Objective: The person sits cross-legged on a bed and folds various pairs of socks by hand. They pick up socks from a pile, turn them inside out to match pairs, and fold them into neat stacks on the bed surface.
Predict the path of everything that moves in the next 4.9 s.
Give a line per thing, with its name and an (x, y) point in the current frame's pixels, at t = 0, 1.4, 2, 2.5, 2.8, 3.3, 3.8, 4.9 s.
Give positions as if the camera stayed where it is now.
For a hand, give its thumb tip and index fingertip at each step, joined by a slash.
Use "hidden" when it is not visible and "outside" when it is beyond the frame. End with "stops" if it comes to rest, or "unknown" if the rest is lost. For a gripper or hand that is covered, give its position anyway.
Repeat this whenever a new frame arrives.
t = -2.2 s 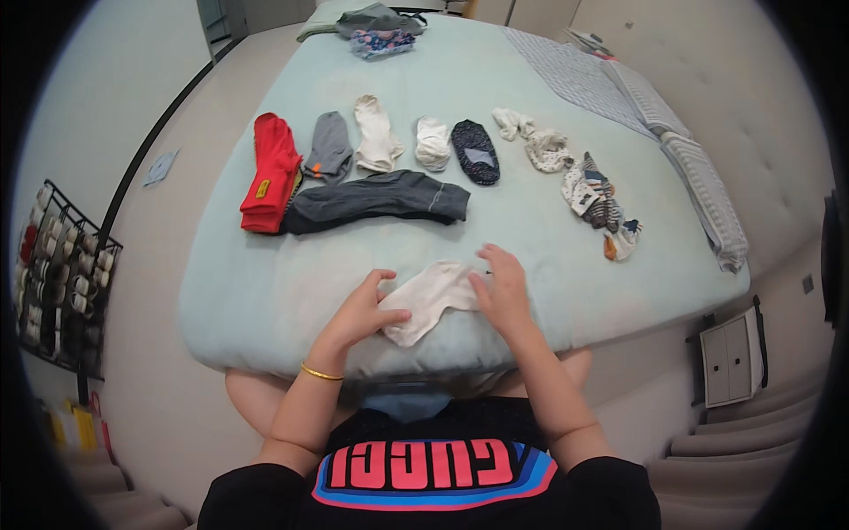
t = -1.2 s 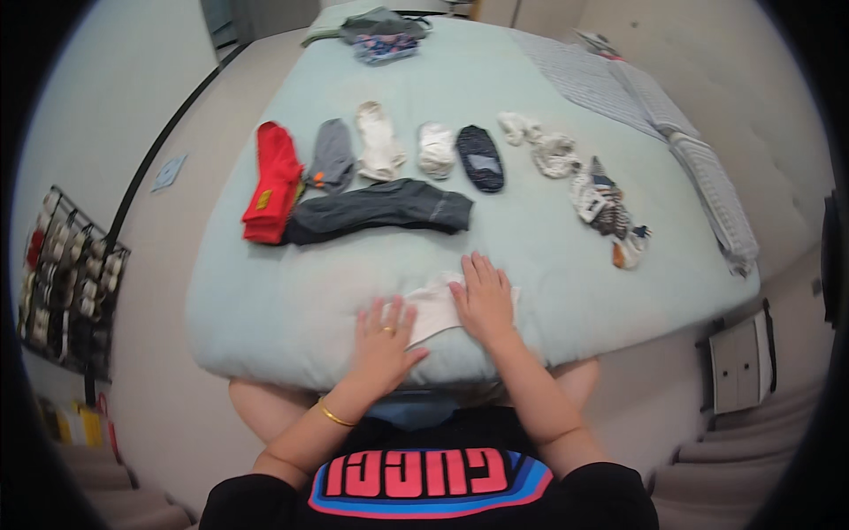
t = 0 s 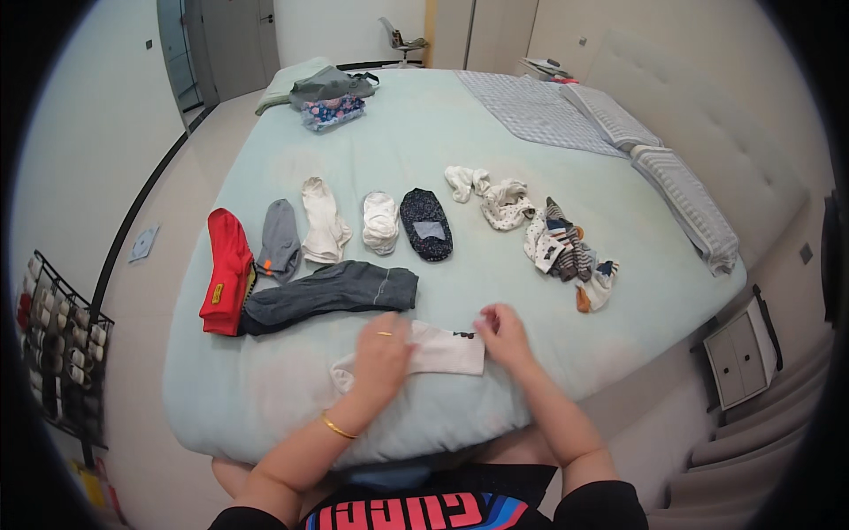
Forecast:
white sock with black logo: (501, 207) (493, 199) (428, 360) (395, 380) (404, 357) (406, 346) (409, 349) (403, 345)
left hand: (416, 348)/(408, 325) (490, 208)/(491, 207) (424, 376)/(414, 359) (352, 393)/(350, 388) (344, 347)/(342, 352) (357, 347)/(342, 327) (356, 357)/(344, 336) (373, 366)/(374, 355)
right hand: (477, 322)/(483, 312) (494, 229)/(507, 206) (457, 351)/(454, 342) (474, 339)/(471, 334) (487, 327)/(485, 324) (475, 337)/(480, 329) (474, 330)/(485, 317) (408, 358)/(411, 351)

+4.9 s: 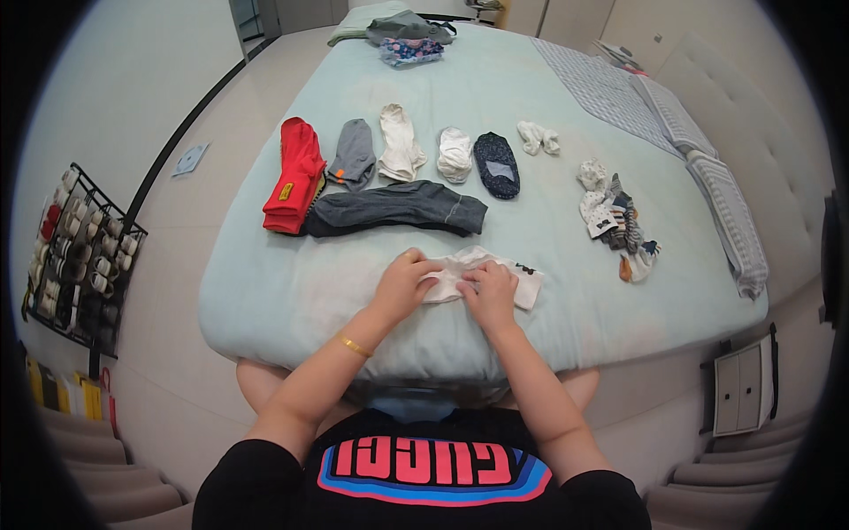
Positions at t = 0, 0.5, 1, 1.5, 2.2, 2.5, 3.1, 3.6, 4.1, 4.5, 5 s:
white sock with black logo: (463, 269) (475, 271) (469, 276) (477, 272) (475, 271) (469, 276) (464, 277) (452, 291) (468, 286) (437, 287) (429, 289)
left hand: (432, 283)/(435, 272) (453, 297)/(450, 291) (418, 403)/(412, 395) (468, 264)/(459, 260) (464, 252)/(462, 240) (462, 276)/(461, 248) (411, 289)/(397, 267) (385, 283)/(379, 264) (401, 294)/(389, 279) (390, 284)/(390, 278) (387, 286)/(386, 287)
right hand: (464, 283)/(468, 277) (461, 290)/(461, 291) (454, 395)/(448, 387) (487, 253)/(490, 245) (488, 252)/(494, 250) (470, 273)/(475, 251) (517, 286)/(530, 275) (509, 314)/(523, 303) (416, 297)/(412, 279) (403, 262)/(405, 262) (411, 260)/(412, 262)

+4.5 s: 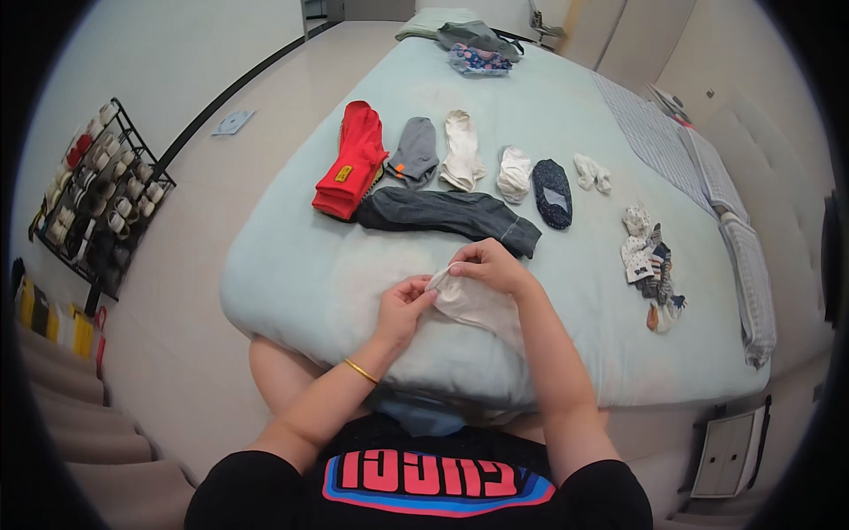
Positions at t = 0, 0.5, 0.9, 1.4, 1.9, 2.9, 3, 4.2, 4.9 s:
white sock with black logo: (478, 303) (470, 303) (468, 310) (469, 312) (479, 321) (484, 316) (484, 317) (491, 315) (476, 320)
left hand: (435, 291)/(435, 285) (431, 293)/(429, 294) (435, 295)/(427, 270) (443, 288)/(441, 275) (433, 295)/(425, 272) unknown
right hand: (452, 272)/(453, 272) (460, 271)/(460, 274) (453, 279)/(451, 267) (449, 286)/(449, 269) (522, 326)/(534, 321) (500, 310)/(501, 304) (498, 310)/(499, 304) (511, 297)/(511, 296) (490, 348)/(513, 312)

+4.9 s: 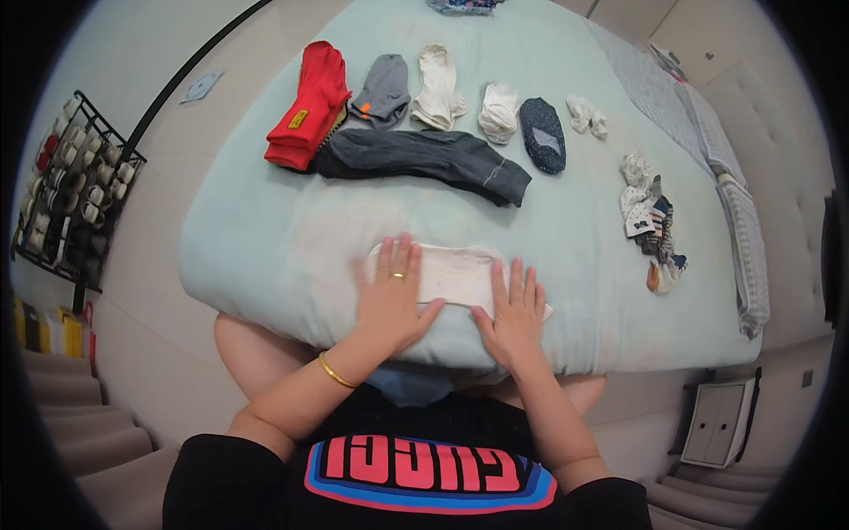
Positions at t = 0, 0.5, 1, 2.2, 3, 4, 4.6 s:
white sock with black logo: (458, 276) (467, 275) (462, 276) (428, 272) (333, 92) (319, 124) (332, 116)
left hand: (439, 296)/(415, 243) (459, 284)/(461, 241) (368, 260)/(354, 235) (422, 326)/(413, 322) (290, 129)/(285, 115) (338, 159)/(326, 129) (338, 153)/(325, 124)
right hand: (475, 307)/(501, 266) (446, 301)/(475, 255) (572, 332)/(598, 316) (411, 213)/(417, 214) (353, 35)/(355, 38) (303, 106)/(320, 74) (310, 91)/(321, 72)

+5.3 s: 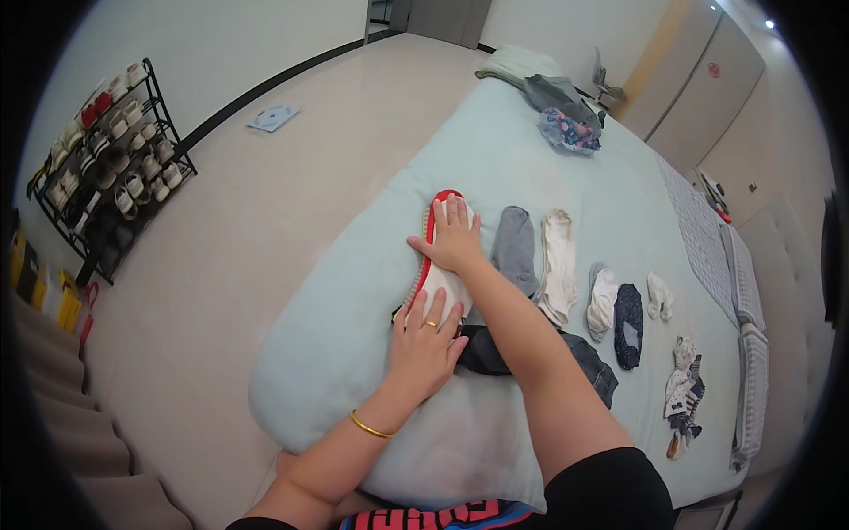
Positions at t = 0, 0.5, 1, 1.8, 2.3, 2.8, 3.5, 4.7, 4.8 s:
white sock with black logo: (447, 281) (461, 261) stops
long dark gray socks: (504, 352) (504, 352) (538, 344) (569, 395) (571, 390) (573, 391) (583, 410) stops
white polka-dot sock: (683, 351) (683, 351) (683, 351) (683, 351) (683, 351) (686, 352) (660, 439) (551, 454) (555, 456)
left hand: (461, 338)/(460, 306) (469, 333)/(462, 296) (502, 360)/(505, 322) (552, 426)/(575, 387) (554, 415)/(575, 379) (553, 415)/(574, 378) (602, 418)/(598, 393) (549, 477)/(548, 469) (545, 474)/(548, 466)
right hand: (413, 239)/(442, 199) (514, 265)/(523, 224) (590, 358)/(592, 357) (597, 408)/(599, 400) (610, 396)/(609, 397) (660, 371)/(676, 358) (654, 438)/(670, 409) (576, 483)/(584, 480) (564, 496)/(571, 493)

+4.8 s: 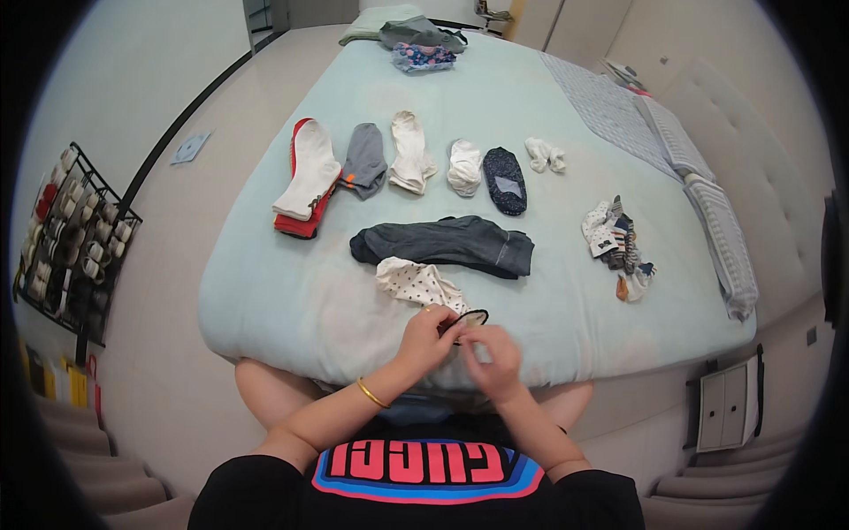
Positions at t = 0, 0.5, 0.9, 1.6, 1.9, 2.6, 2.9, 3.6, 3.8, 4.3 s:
white polka-dot sock: (424, 288) (449, 292) (450, 281) (460, 303) (455, 307) (460, 302) (463, 303) (458, 290) stops
left hand: (454, 328)/(454, 320) (470, 334)/(467, 316) (451, 291)/(454, 284) (438, 286)/(450, 281) (427, 276)/(448, 276) (448, 294)/(453, 283) (433, 277)/(457, 275) (449, 293)/(442, 288) (448, 298)/(440, 296) (435, 291)/(434, 275)
right hand: (470, 339)/(471, 332) (466, 311)/(462, 298) (457, 310)/(458, 286) (487, 299)/(481, 283) (483, 310)/(476, 289) (483, 298)/(480, 287) (490, 294)/(473, 276) (467, 297)/(474, 283) (471, 300)/(478, 300) (479, 295)/(483, 284)

